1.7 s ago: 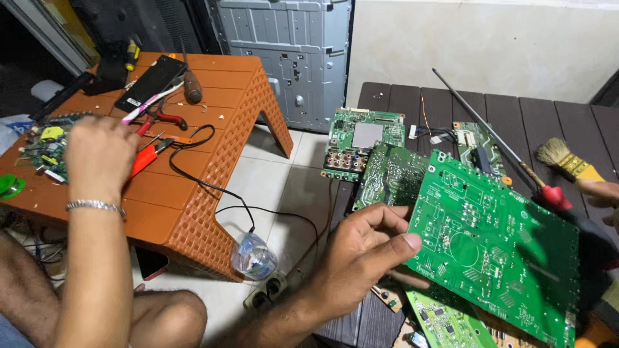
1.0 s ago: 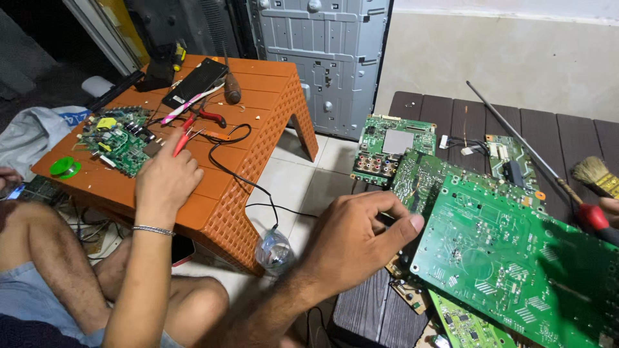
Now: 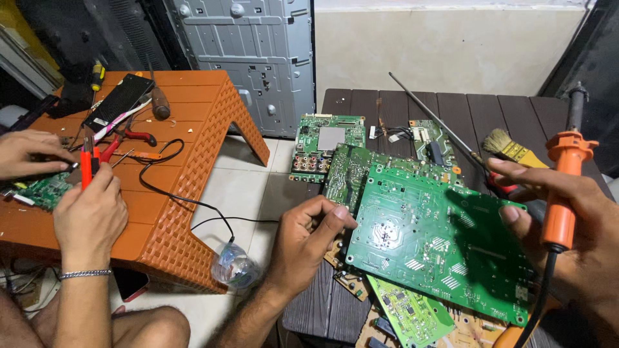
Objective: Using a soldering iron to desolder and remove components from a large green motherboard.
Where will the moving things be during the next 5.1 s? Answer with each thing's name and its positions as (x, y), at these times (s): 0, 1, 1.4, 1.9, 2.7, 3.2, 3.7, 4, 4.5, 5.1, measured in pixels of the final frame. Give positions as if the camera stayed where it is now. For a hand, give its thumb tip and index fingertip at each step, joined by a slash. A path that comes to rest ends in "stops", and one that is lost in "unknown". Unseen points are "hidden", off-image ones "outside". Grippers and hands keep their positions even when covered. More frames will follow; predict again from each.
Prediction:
orange soldering iron: (566, 179) (561, 178) (560, 179) (559, 179) (555, 180) (554, 179) (555, 179) (552, 178) (546, 174) (568, 167)
left hand: (344, 208)/(353, 226) (339, 209)/(351, 226) (340, 211)/(350, 226) (340, 211)/(349, 227) (339, 211)/(348, 227) (339, 210)/(348, 228) (339, 211)/(348, 228) (329, 206)/(339, 222) (382, 227)/(350, 239) (364, 192)/(332, 220)
right hand: (504, 211)/(514, 175) (503, 210)/(512, 177) (505, 209)/(513, 178) (502, 213)/(510, 178) (499, 212)/(506, 177) (498, 212)/(503, 177) (497, 210)/(503, 176) (496, 208)/(496, 179) (493, 199)/(493, 172) (515, 186)/(517, 165)

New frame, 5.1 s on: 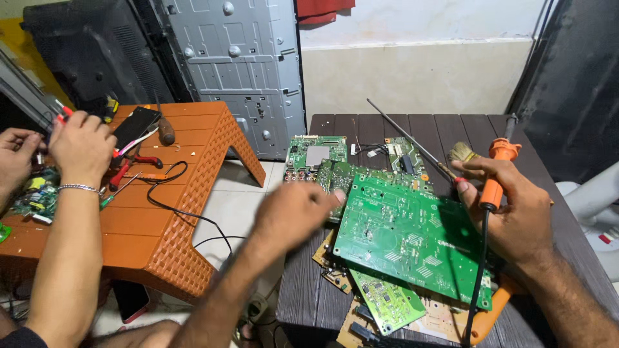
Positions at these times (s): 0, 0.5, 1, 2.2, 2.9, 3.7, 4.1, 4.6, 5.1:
orange soldering iron: (499, 166) (496, 165) (507, 164) (541, 161) (531, 168) (530, 175) (555, 165) (551, 175) (542, 171)
green circuit board with silver heatsink: (316, 159) (316, 148) (339, 49) (412, 198) (415, 202) (412, 210) (431, 201) (463, 135) (447, 146)
left hand: (342, 197)/(315, 221) (303, 136)/(303, 140) (321, 40)/(307, 49) (385, 162)/(374, 170) (386, 157)/(388, 162) (390, 156)/(395, 168) (355, 146)/(413, 154) (395, 197)/(409, 204) (413, 184)/(428, 169)
right hand: (462, 184)/(463, 167) (460, 187)/(458, 169) (472, 183)/(468, 165) (479, 198)/(494, 158) (484, 192)/(483, 180) (485, 205)/(481, 191) (503, 194)/(511, 176) (510, 172)/(526, 185) (515, 166)/(517, 185)

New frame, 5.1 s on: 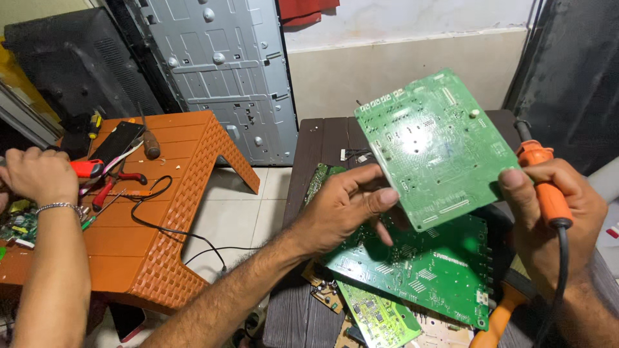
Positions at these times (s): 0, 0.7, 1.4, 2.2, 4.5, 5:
orange soldering iron: (540, 174) (532, 176) (533, 185) (531, 180) (544, 163) (513, 168)
green circuit board with silver heatsink: (435, 150) (439, 144) (467, 151) (452, 151) (443, 212) (430, 217)
long olive-green circuit board: (388, 153) (388, 153) (388, 153) (388, 153) (388, 153) (372, 148)
left hand: (395, 198)/(413, 178) (410, 207)/(394, 218) (416, 233)/(422, 211) (396, 216)/(383, 217) (344, 154)/(332, 147) (350, 137)/(345, 140)
right hand: (509, 169)/(513, 189) (502, 179)/(502, 188) (501, 185)/(501, 185) (493, 189)/(507, 196) (502, 200)/(501, 163) (488, 197)/(482, 174)

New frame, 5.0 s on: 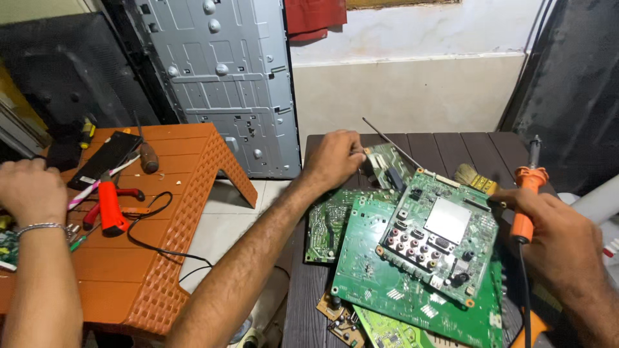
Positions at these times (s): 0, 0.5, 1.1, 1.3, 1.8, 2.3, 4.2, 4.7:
orange soldering iron: (528, 193) (523, 195) (533, 189) (559, 180) outside outside hidden hidden
long olive-green circuit board: (389, 169) (398, 147) (397, 90) (379, 51) (433, 179) outside (502, 274) (477, 276)
left hand: (361, 154)/(357, 157) (367, 119)/(362, 126) (346, 58)/(341, 63) (306, 30)/(290, 33) (277, 78)/(265, 84) (313, 236)/(303, 224) (399, 162)/(400, 169) (390, 175)/(390, 181)
right hand: (502, 221)/(496, 198) (506, 220)/(492, 198) (518, 215)/(500, 192) (543, 208)/(523, 176) outside outside unknown

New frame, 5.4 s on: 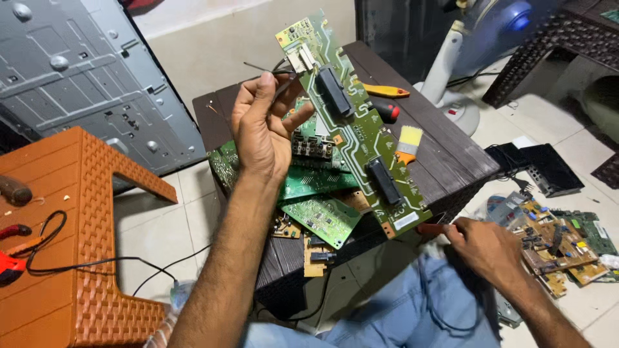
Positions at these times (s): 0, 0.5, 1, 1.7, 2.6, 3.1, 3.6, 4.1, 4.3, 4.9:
long olive-green circuit board: (353, 128) (359, 148) (363, 154) (361, 152) (358, 163) (331, 137) (315, 143) (316, 143) (315, 143) (297, 153)
orange-handled paintbrush: (406, 152) (406, 152) (406, 152) (406, 152) (406, 152) (406, 152) (406, 152) (402, 169) stops
left hand: (270, 80)/(270, 83) (282, 86)/(285, 93) (288, 90)/(291, 96) (287, 96)/(290, 103) (288, 101)/(284, 100) (313, 93)/(350, 90) (270, 98)/(330, 99) (279, 102)/(328, 110) (277, 103)/(330, 123) (282, 103)/(317, 126)
right hand: (447, 225)/(458, 239) (422, 247)/(423, 249) (416, 250)/(417, 253) (394, 250)/(396, 256) (403, 216)/(395, 195) (368, 189)/(355, 179) (416, 186)/(397, 180) (408, 197)/(392, 183) (396, 209)/(387, 183) (424, 208)/(416, 191)

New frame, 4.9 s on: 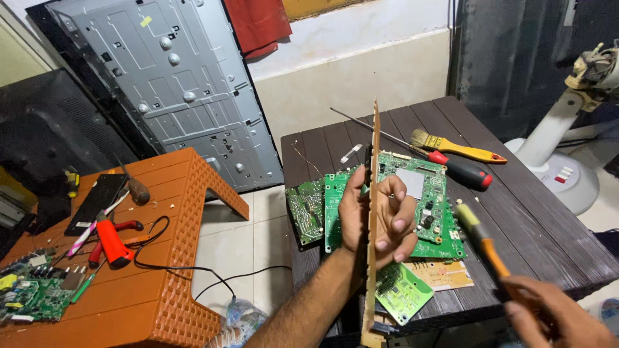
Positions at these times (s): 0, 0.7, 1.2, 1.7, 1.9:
long olive-green circuit board: (373, 222) (403, 209) (404, 210) (411, 212) (403, 213)
orange-handled paintbrush: (488, 251) (512, 227) (479, 197) (475, 179) (505, 246)
left hand: (365, 170)/(399, 201) (375, 175)/(397, 167) (380, 176)/(387, 200) (387, 178)/(416, 192) (375, 177)/(390, 167)
right hand: (513, 305)/(503, 281) (569, 288)/(577, 260) (514, 220)/(501, 200) (501, 202)/(479, 182) (572, 276)/(526, 249)

